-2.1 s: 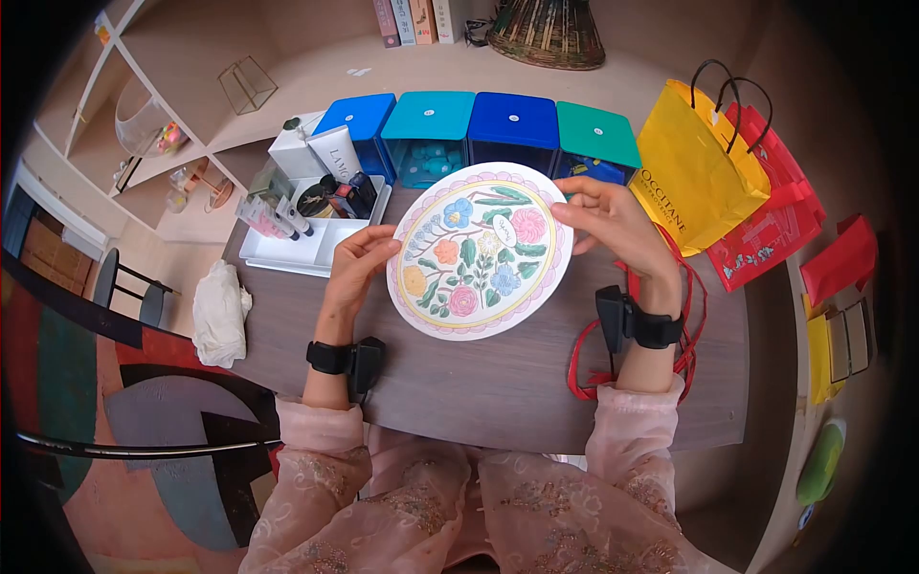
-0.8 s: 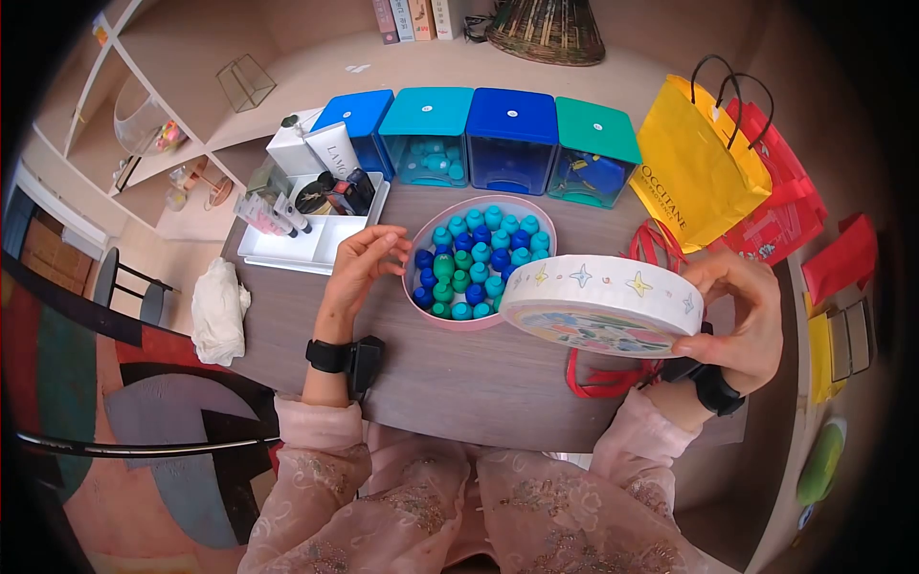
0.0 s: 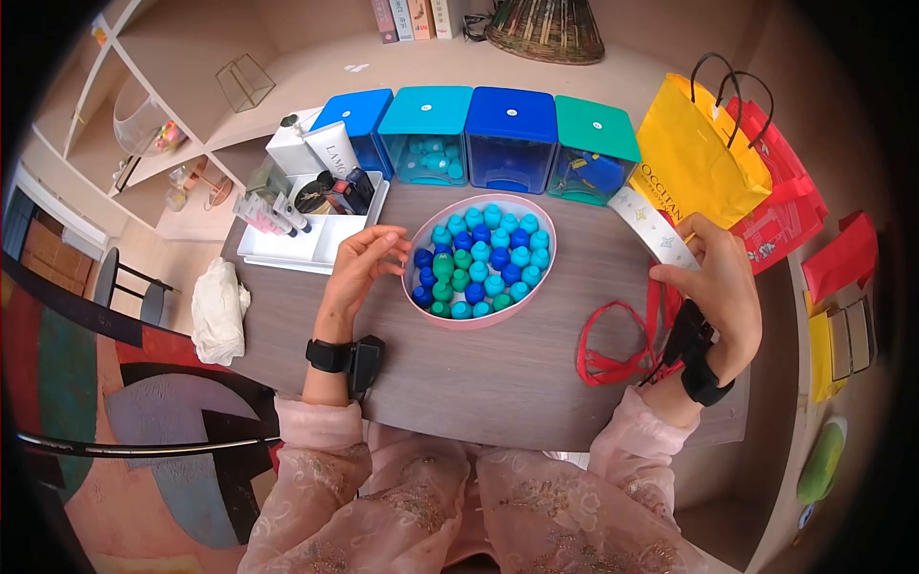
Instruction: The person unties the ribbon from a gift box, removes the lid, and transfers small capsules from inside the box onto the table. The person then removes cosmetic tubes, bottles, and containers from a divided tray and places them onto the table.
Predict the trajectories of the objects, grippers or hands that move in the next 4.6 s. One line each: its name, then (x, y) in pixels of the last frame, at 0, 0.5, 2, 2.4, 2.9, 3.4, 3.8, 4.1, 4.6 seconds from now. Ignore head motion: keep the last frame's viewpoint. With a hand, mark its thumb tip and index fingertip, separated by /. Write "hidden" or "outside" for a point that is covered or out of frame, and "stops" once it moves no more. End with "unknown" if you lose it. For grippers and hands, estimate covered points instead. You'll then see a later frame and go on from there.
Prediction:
oval floral box lid: (658, 237) (642, 239) (617, 255) (614, 255) (625, 266) stops
oval pink gift box: (480, 261) (480, 261) (453, 254) stops
right hand: (660, 275)/(681, 243) (649, 280)/(664, 243) (560, 259)/(564, 235) (558, 262)/(572, 252) (559, 262)/(575, 258) (554, 256)/(565, 243) (525, 261)/(521, 242) (519, 283)/(516, 269) (516, 282)/(518, 273)

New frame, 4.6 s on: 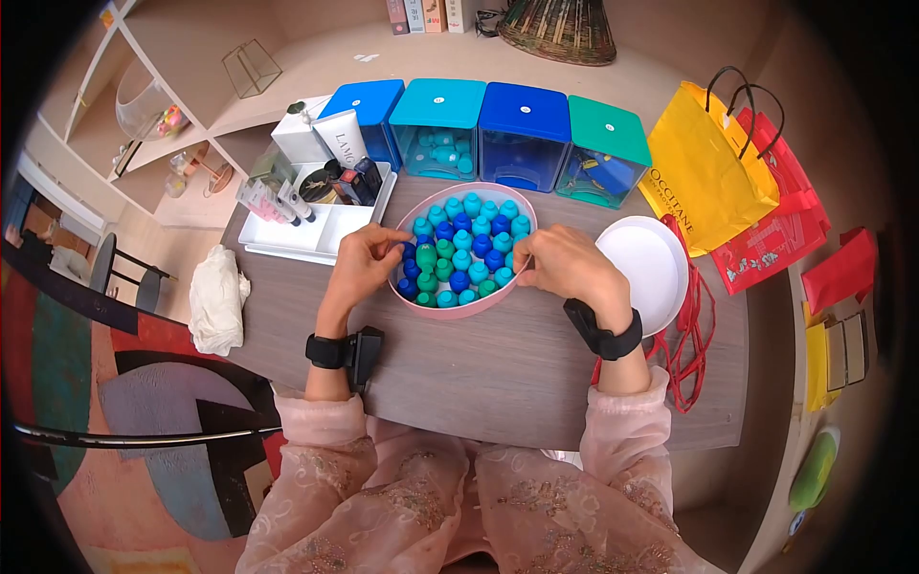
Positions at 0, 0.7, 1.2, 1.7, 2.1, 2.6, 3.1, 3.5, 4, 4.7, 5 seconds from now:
dark blue capsule: (408, 250) (415, 257) (414, 256) (384, 217) (390, 240) stops
left hand: (399, 250)/(406, 236) (405, 266)/(417, 247) (408, 264)/(413, 247) (383, 224)/(382, 212) (391, 239)/(388, 235) (399, 234)/(396, 223) (440, 274)/(439, 240) (442, 285)/(439, 245) (441, 277)/(436, 244) (424, 257)/(422, 244) (420, 259)/(420, 245)
right hand: (525, 280)/(527, 272) (538, 295)/(538, 286) stops

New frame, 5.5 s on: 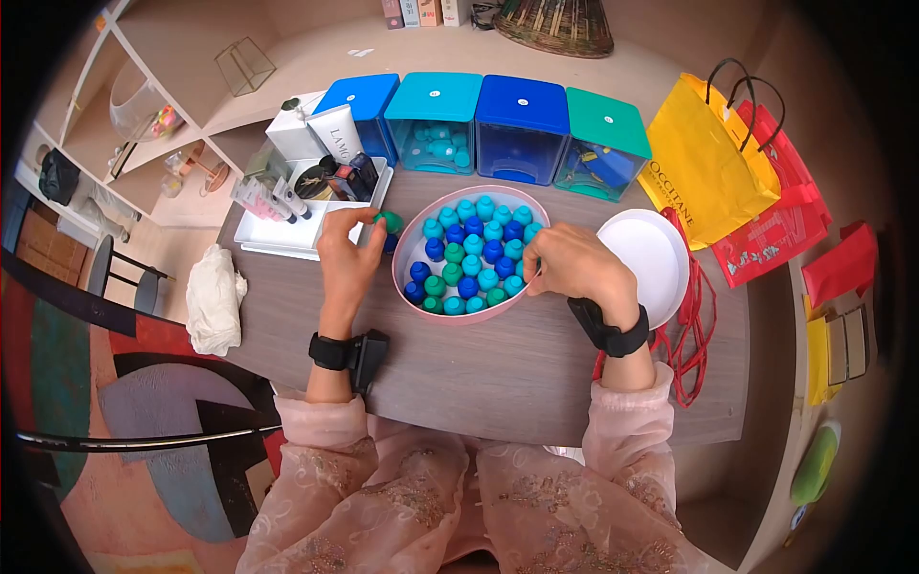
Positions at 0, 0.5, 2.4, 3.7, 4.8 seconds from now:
turquoise capsule: (432, 228) (432, 228) (432, 228) (434, 232) (446, 183)
left hand: (379, 223)/(373, 212) (392, 230)/(387, 220) (429, 258)/(434, 242) (432, 256)/(432, 244) (409, 225)/(406, 221)

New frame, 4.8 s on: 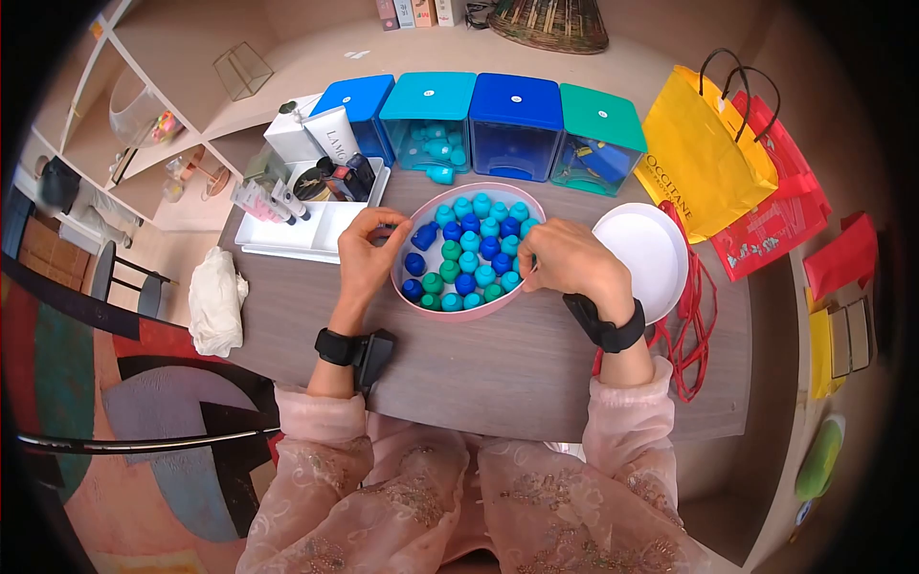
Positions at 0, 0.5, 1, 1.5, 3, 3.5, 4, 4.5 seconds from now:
oval pink gift box: (468, 251) (470, 252) (486, 269) (492, 274) stops
green capsule: (451, 250) (451, 250) (451, 250) (451, 250) (478, 270) (482, 269) (437, 192) (416, 210)
dark blue capsule: (452, 231) (452, 231) (452, 231) (452, 231) hidden (475, 255) (438, 219) (408, 191)
left hand: (405, 224)/(402, 219) (404, 236)/(409, 225) (415, 254)/(426, 244) (447, 266)/(447, 248) (478, 279)/(501, 267) (470, 268)/(491, 257) (424, 190)/(427, 182) (405, 206)/(409, 198)
right hand: (532, 284)/(533, 271) (534, 285)/(534, 274) (512, 289)/(507, 268) (517, 280)/(507, 248) (570, 263)/(569, 229) stops

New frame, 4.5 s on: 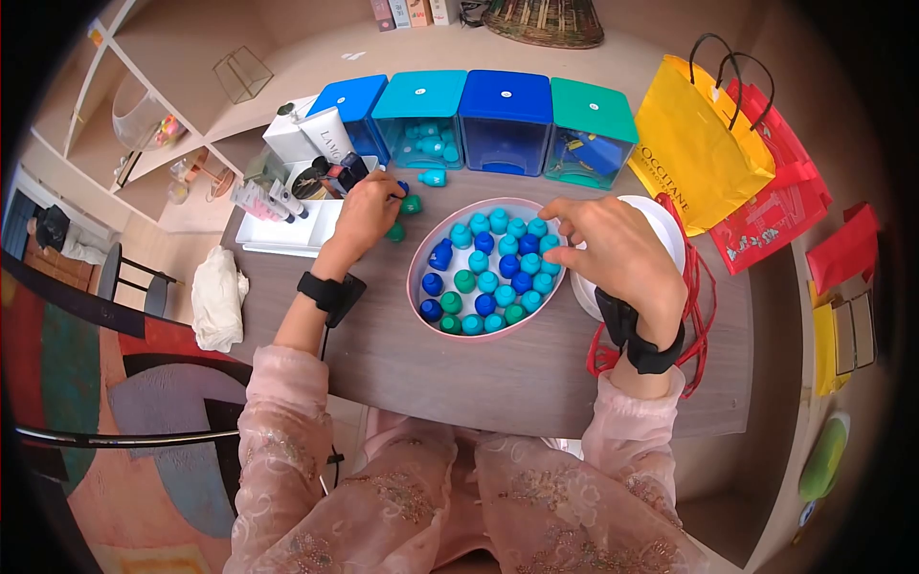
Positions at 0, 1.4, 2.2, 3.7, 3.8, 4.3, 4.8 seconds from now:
dark blue capsule: (484, 243) (487, 243) (493, 224) (459, 190) stops
turquoise capsule: (478, 261) (476, 263) (480, 244) (421, 194) stops
bunch of turquoise capsules: (478, 225) (478, 225) hidden (499, 225) (500, 224) (466, 185) (443, 194)
left hand: (398, 203)/(401, 195) (474, 264)/(484, 250) (471, 230)/(479, 223) (478, 230)/(504, 213) (481, 226)/(500, 212) (456, 183)/(462, 167) (432, 191)/(430, 181)
right hand: (556, 255)/(551, 219) (555, 256)/(551, 221) (558, 254)/(552, 215) (561, 250)/(560, 217) (567, 244)/(568, 213) (577, 237)/(582, 210) (571, 237)/(572, 204)

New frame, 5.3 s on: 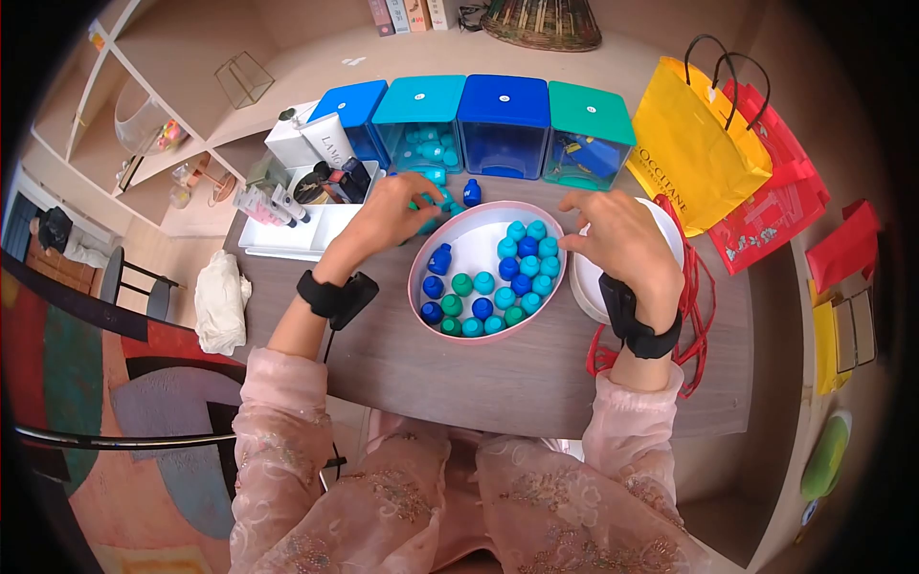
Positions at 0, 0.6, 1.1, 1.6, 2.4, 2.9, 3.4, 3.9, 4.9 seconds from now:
dark blue capsule: (439, 260) (439, 260) (439, 260) (442, 263) (405, 205) stops
dark blue capsule: (432, 287) (442, 275) (430, 206) stops
green capsule: (462, 284) (462, 284) (462, 284) (462, 284) (462, 284) (462, 284) (448, 245) (434, 207) (456, 187)
turquoise capsule: (484, 283) (484, 283) (484, 283) (484, 283) (484, 283) (484, 283) (488, 283) (447, 188) (459, 175)
left hand: (432, 209)/(434, 195) (423, 273)/(427, 263) (417, 209)/(415, 197) (434, 272)/(449, 252) (409, 217)/(406, 195) (459, 281)/(474, 264) (476, 291)/(495, 281) (436, 194)/(437, 184) (451, 172)/(448, 172)

